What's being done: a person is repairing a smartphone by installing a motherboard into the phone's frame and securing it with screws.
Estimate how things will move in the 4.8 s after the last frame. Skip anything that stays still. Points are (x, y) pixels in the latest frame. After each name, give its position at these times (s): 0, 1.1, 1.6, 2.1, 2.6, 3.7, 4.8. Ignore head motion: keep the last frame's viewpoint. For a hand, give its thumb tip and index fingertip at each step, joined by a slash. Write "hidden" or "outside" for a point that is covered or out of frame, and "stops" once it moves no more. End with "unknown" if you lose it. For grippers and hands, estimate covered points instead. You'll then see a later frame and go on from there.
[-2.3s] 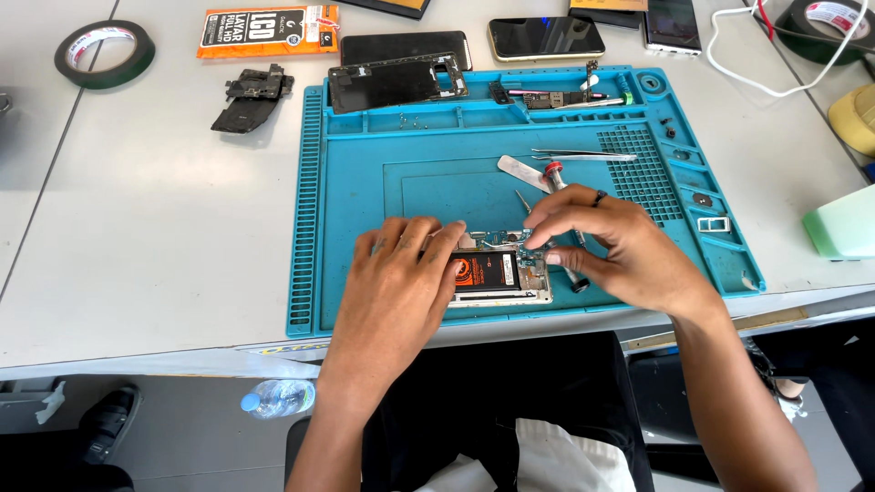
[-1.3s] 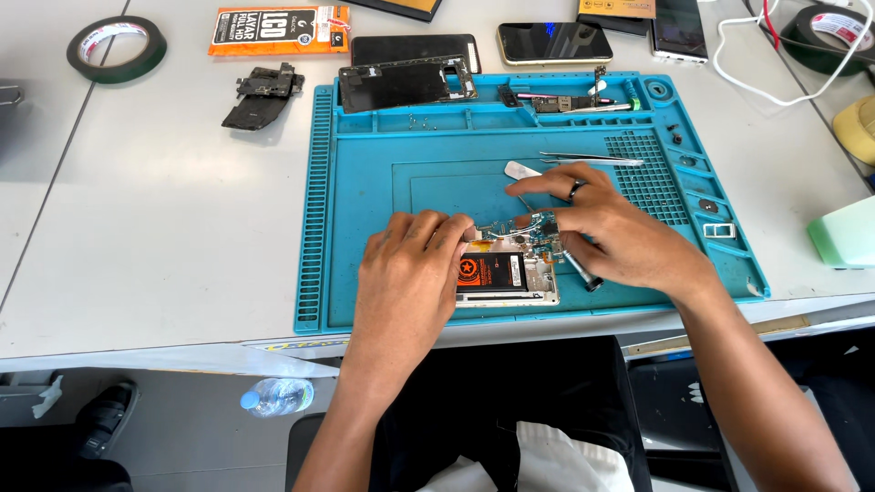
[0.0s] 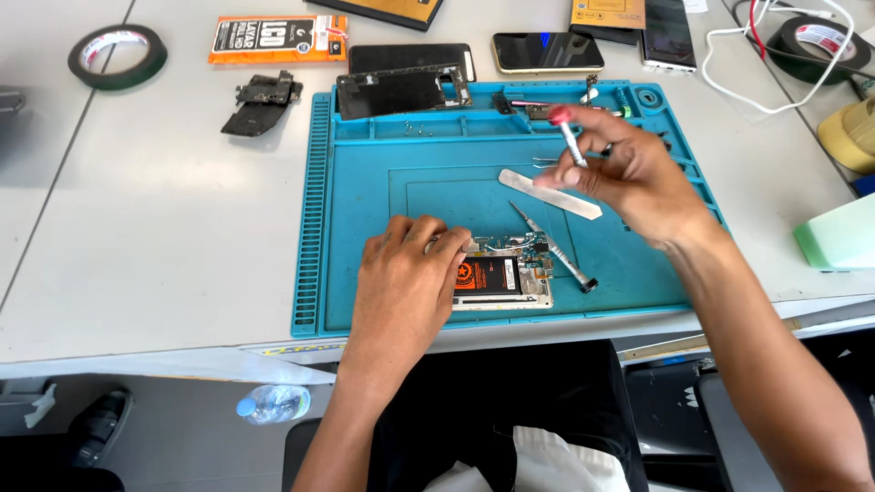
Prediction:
silver screwdriver with red cap: (571, 145) (569, 211) (552, 223) (542, 231) stops
right hand: (560, 179)/(551, 115) (568, 214)/(584, 202) (548, 226)/(558, 218) (544, 224)/(524, 228) (545, 220)/(525, 225) (541, 215)/(527, 229) (542, 212)/(530, 231)

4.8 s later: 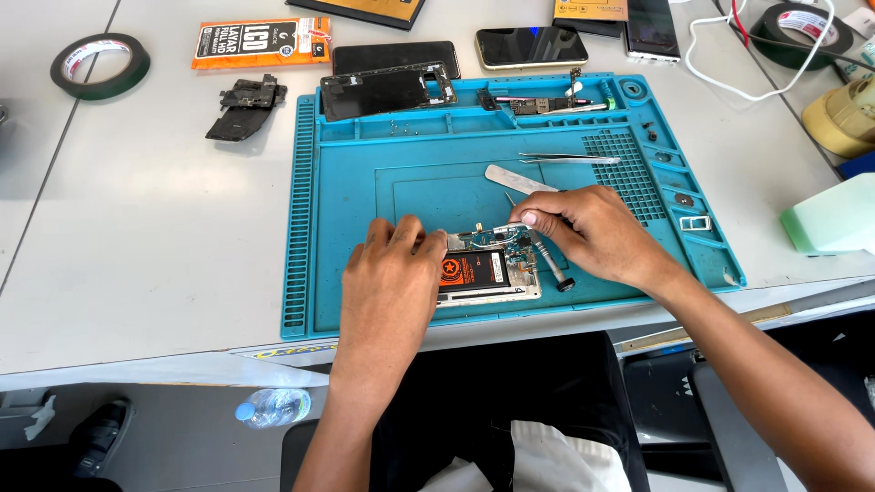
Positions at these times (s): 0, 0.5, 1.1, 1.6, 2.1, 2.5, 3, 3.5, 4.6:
silver screwdriver with red cap: (529, 223) (531, 225) (528, 220) (520, 215) (514, 210) (550, 197) (589, 210) (598, 208) (598, 208)
left hand: (433, 257)/(437, 244) (436, 254)/(438, 240) (429, 266)/(450, 240) (428, 265)/(447, 240) (429, 265)/(448, 242) (442, 269)/(444, 252) (444, 261)/(441, 242) (430, 261)/(436, 242) (532, 268)/(537, 249)
right hand: (527, 207)/(515, 226) (530, 209)/(515, 221) (529, 203)/(514, 219) (524, 200)/(516, 209) (521, 202)/(521, 209) (559, 188)/(543, 188) (599, 217)/(584, 193) (545, 268)/(525, 251) (576, 262)/(562, 254)

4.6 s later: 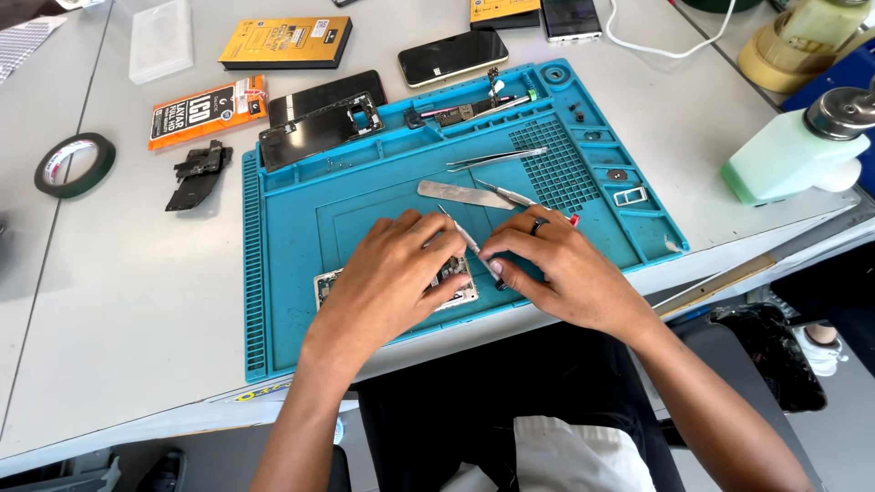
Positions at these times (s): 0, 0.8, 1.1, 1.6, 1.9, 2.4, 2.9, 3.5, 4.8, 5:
left hand: (457, 277)/(457, 258) (444, 274)/(450, 278) (438, 277)/(449, 273) (442, 277)/(454, 274) (409, 291)/(442, 270) (440, 260)/(458, 247) (455, 257)/(459, 250) (446, 258)/(456, 258) (391, 280)/(434, 256) (405, 290)/(439, 267)
right hand: (492, 265)/(479, 259) (493, 264)/(479, 256) (493, 264)/(481, 256) (492, 265)/(480, 258) (491, 265)/(479, 257) (483, 270)/(469, 245) (491, 267)/(472, 244) (493, 266)/(476, 249) (481, 304)/(477, 271) (483, 302)/(482, 274)

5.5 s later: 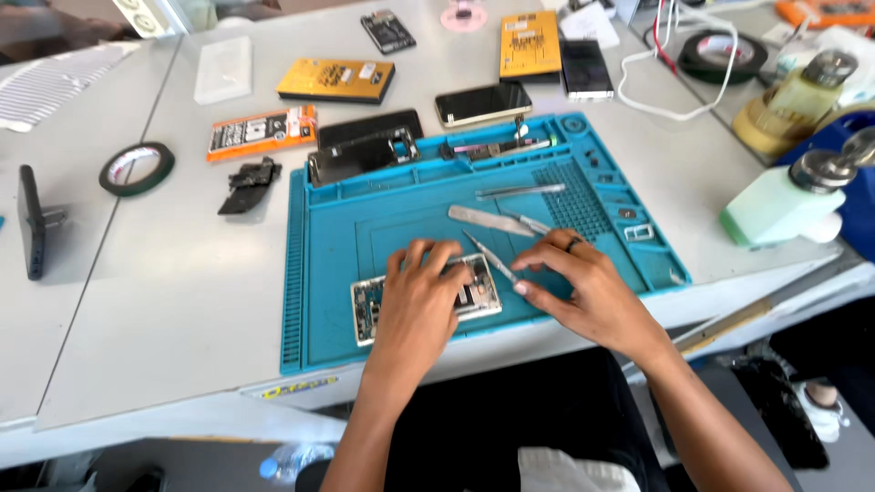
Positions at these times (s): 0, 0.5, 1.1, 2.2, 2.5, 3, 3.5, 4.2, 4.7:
silver screwdriver with black cap: (500, 267) (503, 259) (499, 146) stops
left hand: (440, 302)/(461, 283) (418, 345)/(406, 271) (420, 347)/(410, 278) (420, 345)/(409, 285) (417, 345)/(405, 285) (417, 341)/(410, 284) (402, 349)/(392, 266) (373, 304)/(380, 288) (373, 306)/(380, 288)
right hand: (518, 284)/(507, 272) (526, 281)/(498, 255) (525, 150)/(505, 136) (612, 145)/(590, 136) (611, 144)/(590, 136) (595, 147)/(578, 129) (481, 293)/(464, 262) (477, 295)/(459, 269) (463, 299)/(452, 279)

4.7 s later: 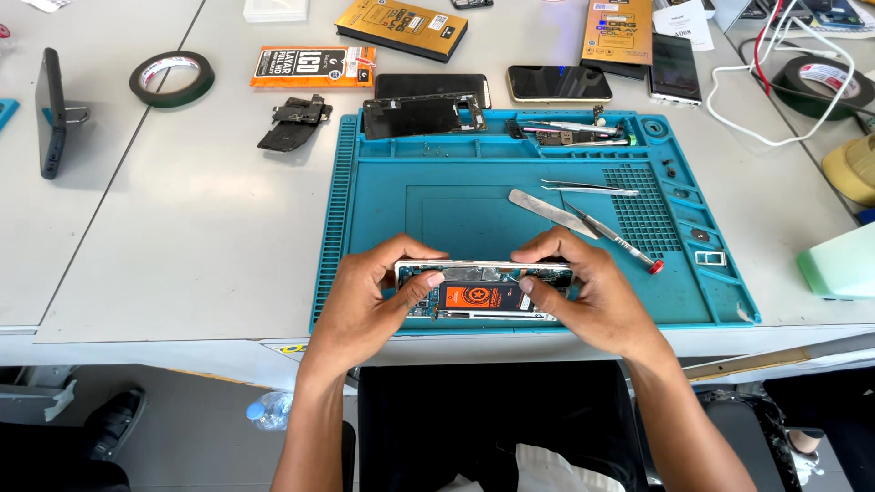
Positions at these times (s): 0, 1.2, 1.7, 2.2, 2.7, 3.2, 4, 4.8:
left hand: (435, 276)/(445, 258) (439, 278)/(451, 263) (440, 285)/(453, 270) (440, 284)/(452, 269) (441, 280)/(453, 265) (441, 284)/(454, 268) stops

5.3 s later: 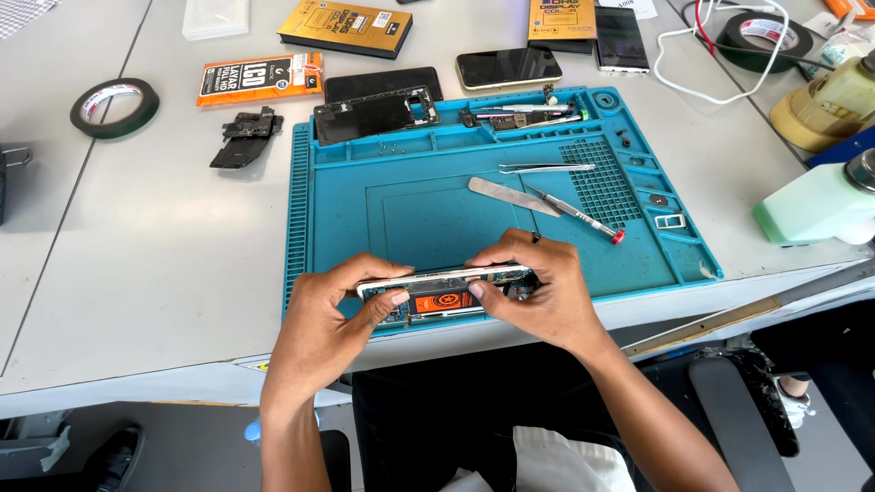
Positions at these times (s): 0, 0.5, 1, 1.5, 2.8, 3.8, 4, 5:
right hand: (470, 282)/(473, 267) (473, 281)/(474, 273) (473, 278)/(482, 280) (473, 273)/(472, 281) (482, 283)/(482, 287) (476, 272)/(473, 286) (476, 277)/(477, 290) (479, 261)/(466, 266)

